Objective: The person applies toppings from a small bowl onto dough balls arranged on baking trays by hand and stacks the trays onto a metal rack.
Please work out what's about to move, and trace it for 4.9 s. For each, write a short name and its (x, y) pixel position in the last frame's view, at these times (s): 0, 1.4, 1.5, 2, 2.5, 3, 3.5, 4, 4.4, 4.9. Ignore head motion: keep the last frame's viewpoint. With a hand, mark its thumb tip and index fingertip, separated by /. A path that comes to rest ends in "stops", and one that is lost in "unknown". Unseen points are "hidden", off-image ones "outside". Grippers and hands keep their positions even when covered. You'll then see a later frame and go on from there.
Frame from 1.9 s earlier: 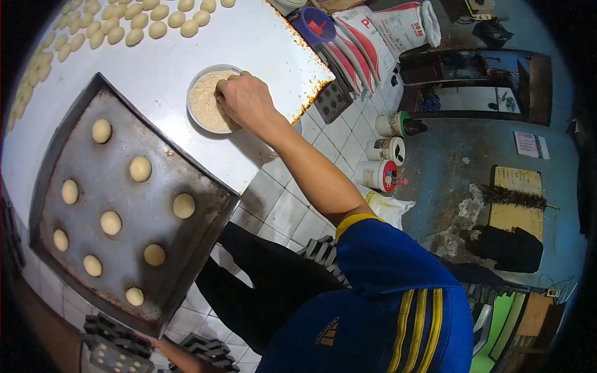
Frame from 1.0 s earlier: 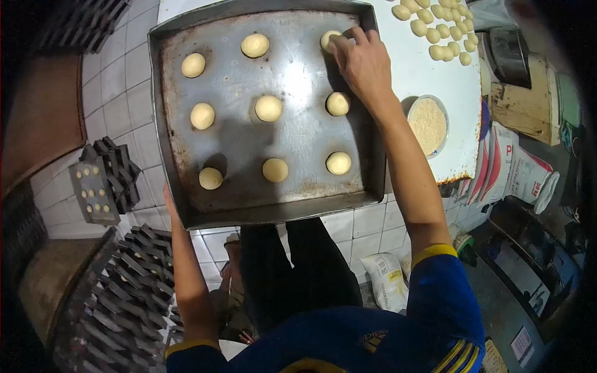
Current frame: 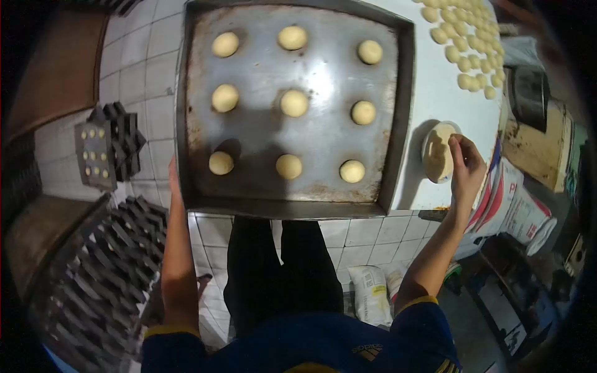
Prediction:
left hand: (173, 160)/(183, 151) (128, 93)/(129, 77) (140, 71)/(145, 64) (119, 192)/(113, 177) (181, 210)/(171, 192) (190, 231)/(186, 217) (193, 264)/(193, 257) (207, 285)/(204, 278) (208, 281)/(205, 273) (206, 275)/(203, 267)
right hand: (451, 138)/(450, 137) (520, 302)/(530, 301) (525, 337)/(527, 341) (529, 349)/(535, 342) (457, 189)/(460, 183) (451, 176)/(449, 175) (414, 190)/(409, 181) (288, 188)/(286, 178) (393, 167)/(403, 145) (447, 154)/(450, 151)

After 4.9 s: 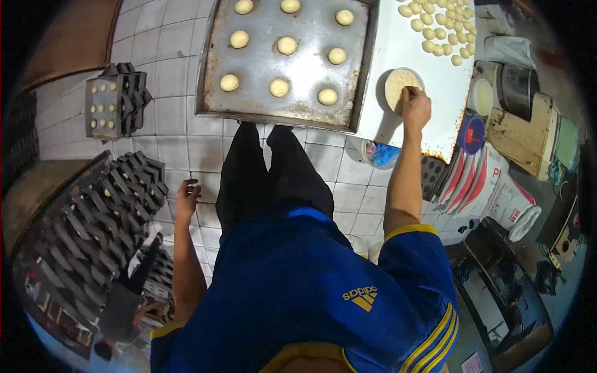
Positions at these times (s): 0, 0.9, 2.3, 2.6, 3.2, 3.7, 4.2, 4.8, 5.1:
left hand: (198, 187)/(197, 181) (200, 191)/(198, 185) (181, 199)/(180, 194) (175, 191)/(174, 186) (193, 160)/(192, 155) (199, 179)/(198, 173) (203, 201)/(201, 197) (207, 170)/(206, 164) (207, 172)/(206, 166)
right hand: (406, 89)/(409, 89) (327, 110)/(329, 97) (222, 86)/(224, 81) (243, 81)/(242, 64) (405, 84)/(410, 86) (263, 35)/(267, 32) (234, 49)/(232, 36) (404, 76)/(410, 79) (394, 57)/(396, 56)

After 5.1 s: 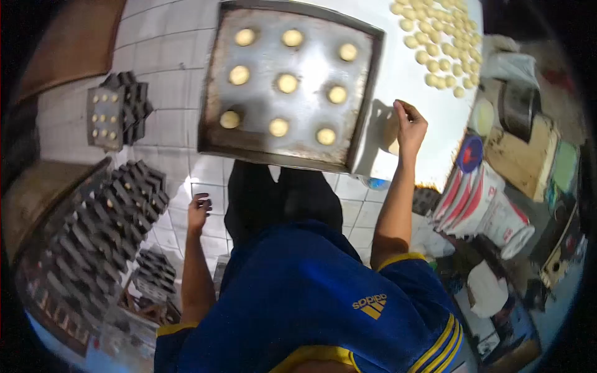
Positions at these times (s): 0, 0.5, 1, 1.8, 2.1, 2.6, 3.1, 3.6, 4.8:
square metal baking tray with nine dough balls: (287, 85) (287, 85) (287, 85) (205, 117) (122, 148) (91, 127) (100, 117) stops
square metal baking tray with nine dough balls: hidden hidden hidden hidden hidden hidden hidden (63, 299) (50, 142)
left hand: (209, 202)/(208, 195) (220, 230)/(217, 225) (186, 139)/(177, 130) (166, 193)/(163, 174) (132, 213)/(125, 202) (104, 150)/(103, 154) (109, 136)/(106, 146) (104, 320)/(108, 319) (87, 277)/(89, 273)
right hand: (394, 104)/(396, 101) (236, 37)/(239, 33) (289, 43)/(302, 21) (322, 115)/(316, 103) (186, 83)/(192, 79) (153, 97)/(164, 95) (133, 98)/(143, 99) (99, 96)/(109, 96) (93, 73)/(109, 61)

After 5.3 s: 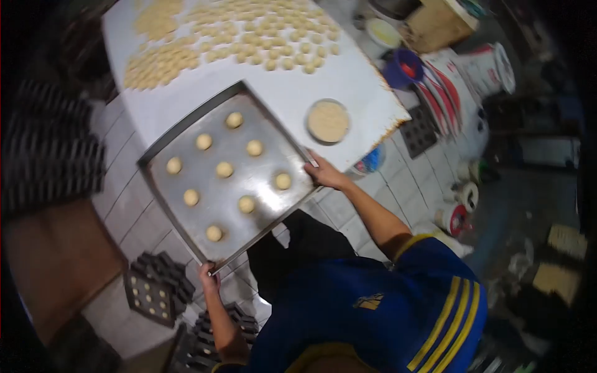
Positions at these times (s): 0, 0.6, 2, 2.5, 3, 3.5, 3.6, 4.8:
square metal baking tray with nine dough balls: (226, 171) (230, 180) (254, 173) (248, 177) (244, 177) (253, 173) stops
left hand: (206, 264)/(207, 266) (223, 255)/(218, 253) (207, 247)/(207, 240) (206, 246)/(209, 239) (205, 245)/(211, 239) (204, 247)/(207, 239) (206, 244)/(208, 237) (202, 239)/(210, 235)
right hand: (303, 166)/(303, 147) (330, 117)/(332, 114) (268, 159)/(263, 146) (299, 190)/(301, 186) (324, 126)/(326, 119) (302, 114)/(307, 111) (281, 119)/(285, 116) (312, 115)/(320, 110)

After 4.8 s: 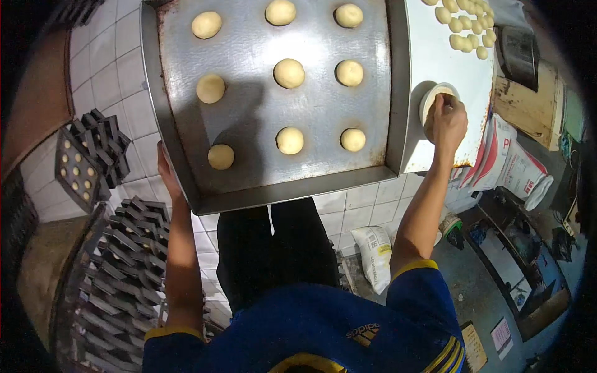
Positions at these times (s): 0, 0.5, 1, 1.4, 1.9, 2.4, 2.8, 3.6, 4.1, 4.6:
right hand: (441, 95)/(447, 98) (363, 146)/(367, 141) (438, 122)/(443, 116) (440, 112)/(443, 109) (292, 78)/(295, 69) (423, 88)/(435, 83) (438, 98)/(446, 100) (286, 164)/(288, 144) (430, 106)/(438, 105) (326, 74)/(329, 69)

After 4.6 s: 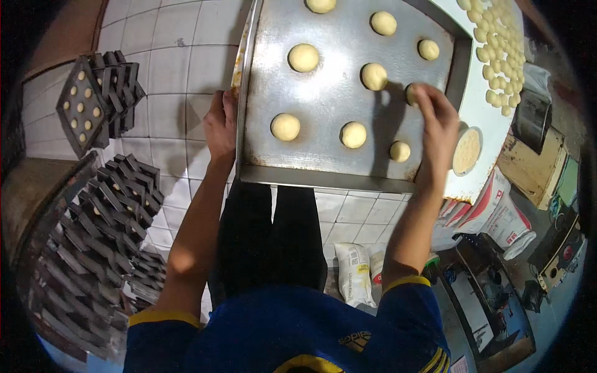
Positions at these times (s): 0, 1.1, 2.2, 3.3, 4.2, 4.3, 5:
square metal baking tray with nine dough balls: (368, 79) (368, 74) (371, 74) (363, 77) (366, 78) (365, 78) (354, 82)
left hand: (226, 92)/(230, 99) (227, 91)/(232, 97) (227, 89)/(231, 97) (227, 93)/(230, 99) (227, 91)/(232, 103) (226, 91)/(231, 103) (225, 107)/(225, 99)
right hand: (420, 91)/(418, 87) (470, 142)/(473, 146) (431, 54)/(439, 43) (311, 59)/(316, 52) (471, 138)/(475, 140) (474, 137)/(477, 137) (292, 159)/(283, 135)

